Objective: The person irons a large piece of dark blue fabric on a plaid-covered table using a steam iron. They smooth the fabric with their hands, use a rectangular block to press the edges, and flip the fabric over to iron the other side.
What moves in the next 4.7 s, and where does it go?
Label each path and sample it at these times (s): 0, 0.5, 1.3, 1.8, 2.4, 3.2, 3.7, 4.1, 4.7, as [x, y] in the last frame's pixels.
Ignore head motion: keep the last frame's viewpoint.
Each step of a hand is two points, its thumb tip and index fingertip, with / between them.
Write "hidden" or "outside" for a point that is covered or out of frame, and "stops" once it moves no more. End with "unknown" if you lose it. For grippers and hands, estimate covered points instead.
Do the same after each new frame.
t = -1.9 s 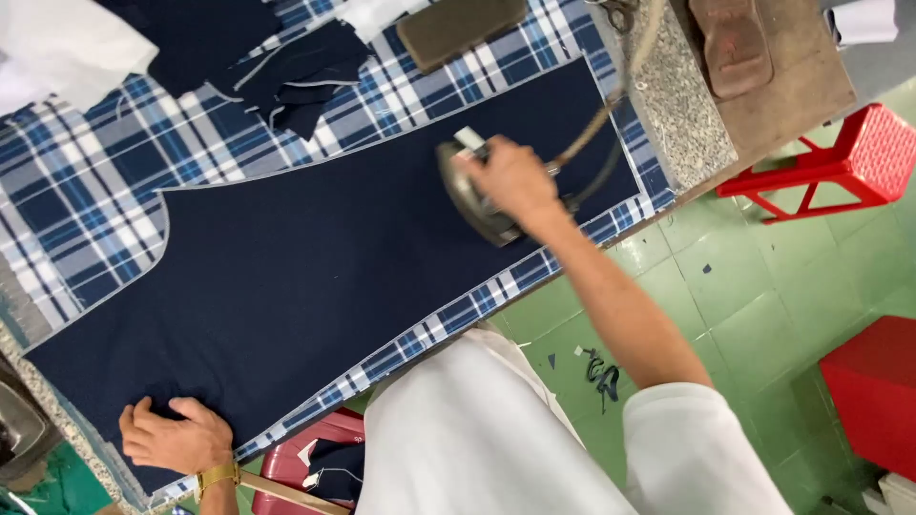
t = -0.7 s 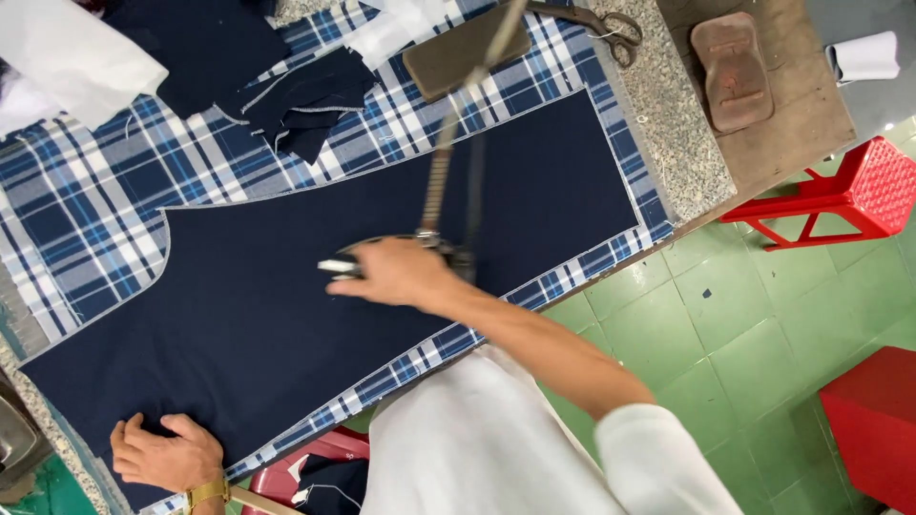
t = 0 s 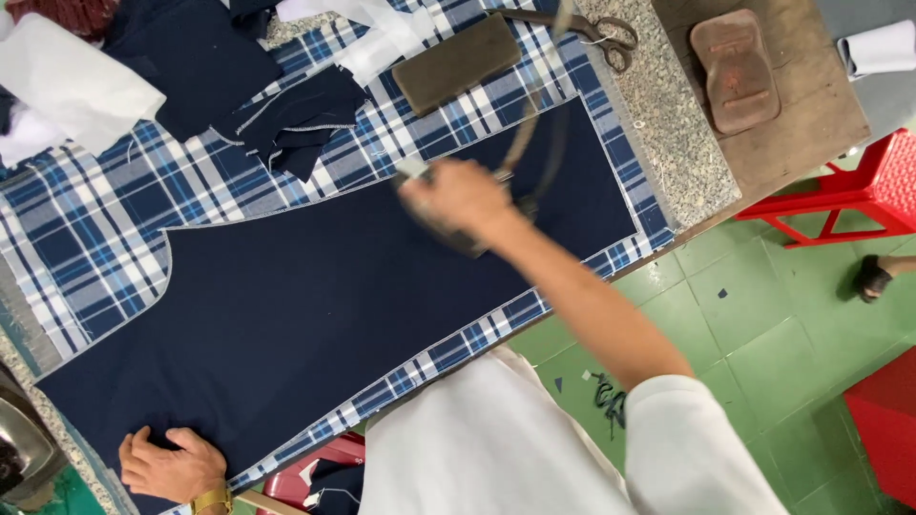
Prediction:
steam iron with hose: [451, 210] [601, 162] [329, 368] [376, 357] [634, 202] [642, 196] [539, 268] [369, 354] [362, 367]
left hand: [166, 434]/[150, 433] [166, 432]/[145, 429] [164, 436]/[144, 434] [162, 436]/[146, 435] [249, 391]/[220, 391] [272, 381]/[240, 376] [268, 385]/[228, 379] [229, 415]/[187, 412] [226, 424]/[188, 419]
right hand: [402, 181]/[433, 195] [582, 105]/[616, 145] [268, 430]/[300, 396] [310, 391]/[341, 358] [614, 163]/[642, 158] [619, 165]/[638, 166] [505, 269]/[523, 260] [306, 400]/[336, 369] [299, 407]/[316, 381]

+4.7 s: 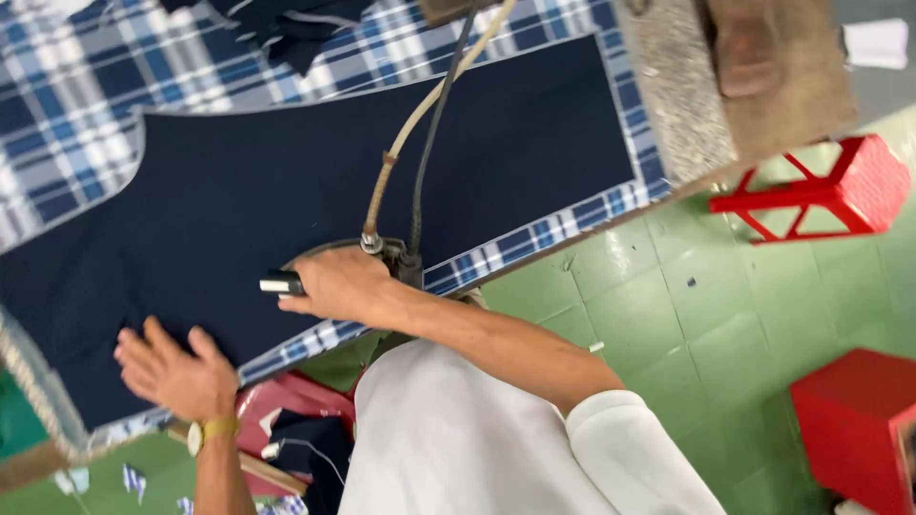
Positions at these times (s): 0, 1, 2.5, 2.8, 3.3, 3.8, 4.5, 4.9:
steam iron with hose: [351, 275] [647, 126] [506, 184] [608, 140] [639, 122] [630, 74] [641, 160] [625, 174]
right hand: [281, 305]/[299, 285] [643, 69]/[656, 94] [446, 168]/[464, 174] [593, 94]/[610, 116] [631, 68]/[645, 95] [617, 13]/[631, 38] [628, 115]/[654, 143] [603, 139]/[634, 160]

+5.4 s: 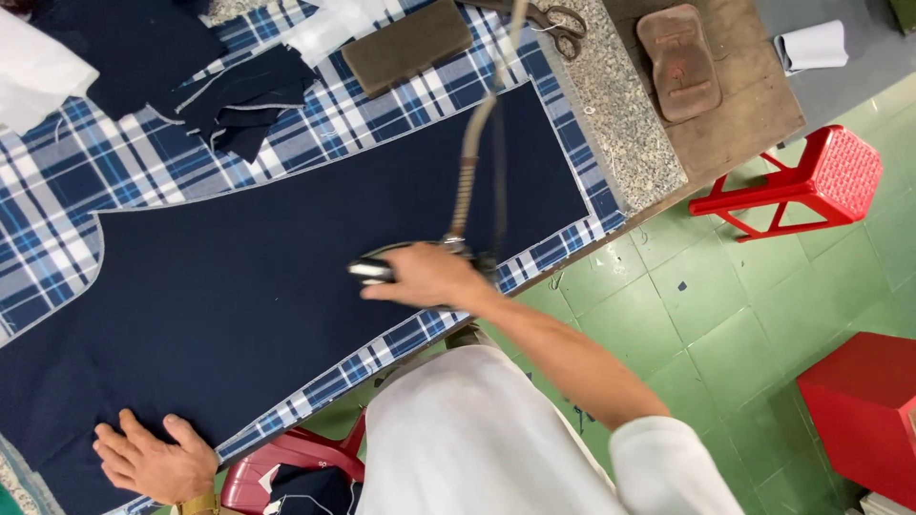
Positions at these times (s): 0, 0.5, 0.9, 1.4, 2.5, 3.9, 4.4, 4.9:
steam iron with hose: [422, 273] [379, 266] [489, 220] [580, 181] [576, 183] [426, 253] [225, 275] [114, 225]
right hand: [364, 294]/[368, 275] [309, 275]/[339, 268] [450, 190]/[479, 200] [567, 134]/[586, 154] [559, 133]/[583, 155] [392, 249]/[425, 241] [155, 292]/[206, 262] [17, 225]/[75, 209]

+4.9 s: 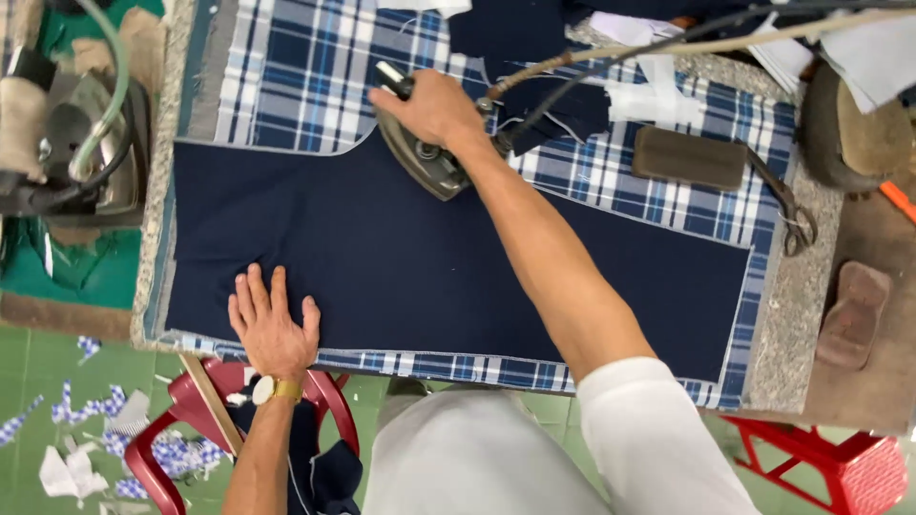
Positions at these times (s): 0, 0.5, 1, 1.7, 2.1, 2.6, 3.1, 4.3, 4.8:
steam iron with hose: [426, 143] [498, 207] [709, 288] [736, 314] [600, 317] [459, 346] [604, 361] [757, 358] [758, 357]
left hand: [307, 297]/[279, 268] [314, 302]/[286, 270] [321, 300]/[288, 272] [324, 303]/[295, 273] [320, 303]/[295, 272] [331, 306]/[299, 277] [330, 304]/[298, 274] [329, 305]/[297, 273] [337, 305]/[308, 275]
right hand: [370, 94]/[416, 114] [445, 157]/[489, 188] [715, 231]/[703, 264] [750, 266]/[745, 295] [569, 296]/[581, 308] [405, 356]/[417, 357] [570, 338]/[573, 349] [780, 314]/[772, 335] [778, 315]/[776, 345]

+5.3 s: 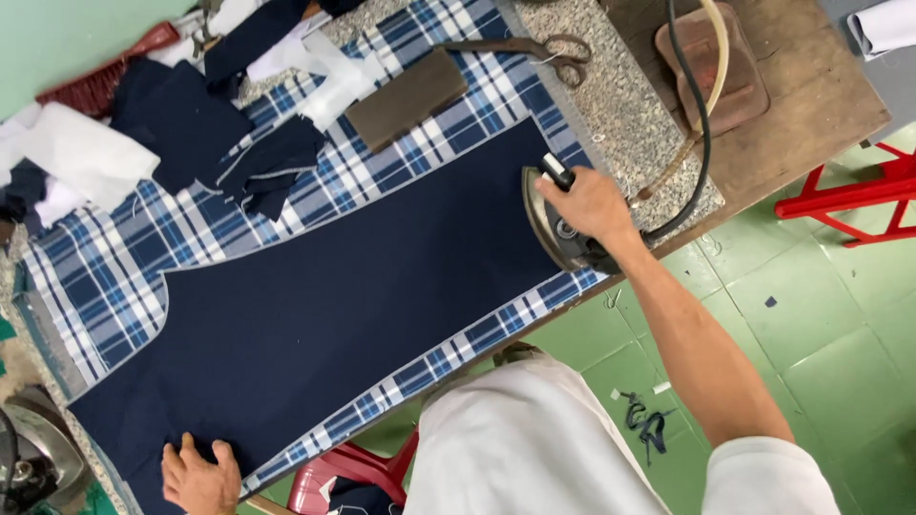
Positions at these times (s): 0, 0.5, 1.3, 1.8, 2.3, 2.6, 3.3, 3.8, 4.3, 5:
steam iron with hose: [567, 222] [566, 212] [559, 212] [561, 214] [576, 196] [596, 181] [735, 98] [721, 63] [725, 53] [725, 56]
brown rectangular pressing block: [406, 100] [406, 100] [461, 232] [408, 319] [279, 341] [376, 304] [559, 200] [554, 207] [554, 201] [374, 123]
left hand: [214, 441]/[183, 433] [395, 164]/[353, 130] [457, 266]/[422, 215] [405, 349]/[376, 306] [309, 347]/[261, 334] [418, 300]/[366, 287] [601, 207]/[561, 180] [600, 209]/[557, 181] [598, 204]/[558, 176] [536, 167]/[497, 151]
right hand: [536, 181]/[567, 202] [540, 177]/[570, 201] [529, 177]/[568, 198] [534, 176]/[566, 196] [547, 161]/[576, 173] [560, 170]/[580, 170] [695, 75]/[726, 82] [705, 9]/[721, 5] [701, 5]/[722, 15] [706, 4]/[720, 24]

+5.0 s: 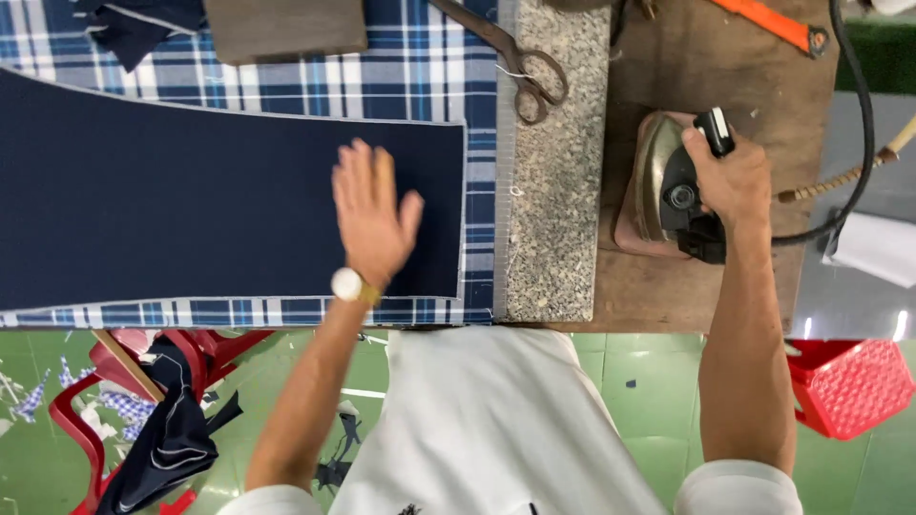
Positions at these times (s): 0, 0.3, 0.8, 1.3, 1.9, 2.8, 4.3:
steam iron with hose: [681, 190] [691, 193] [668, 191] [653, 188] stops
large dark blue trouser panel: [136, 203] [136, 203] [136, 203] [136, 203] [123, 217] [158, 216] outside
left hand: [416, 194]/[383, 152] [463, 256]/[434, 208] [448, 253]/[425, 210] [51, 275]/[7, 271] outside outside unknown
right hand: [691, 130]/[695, 157] [675, 131]/[700, 200] [675, 158]/[684, 148] [416, 177]/[416, 158] [391, 179]/[405, 150] [401, 187]/[420, 171] outside

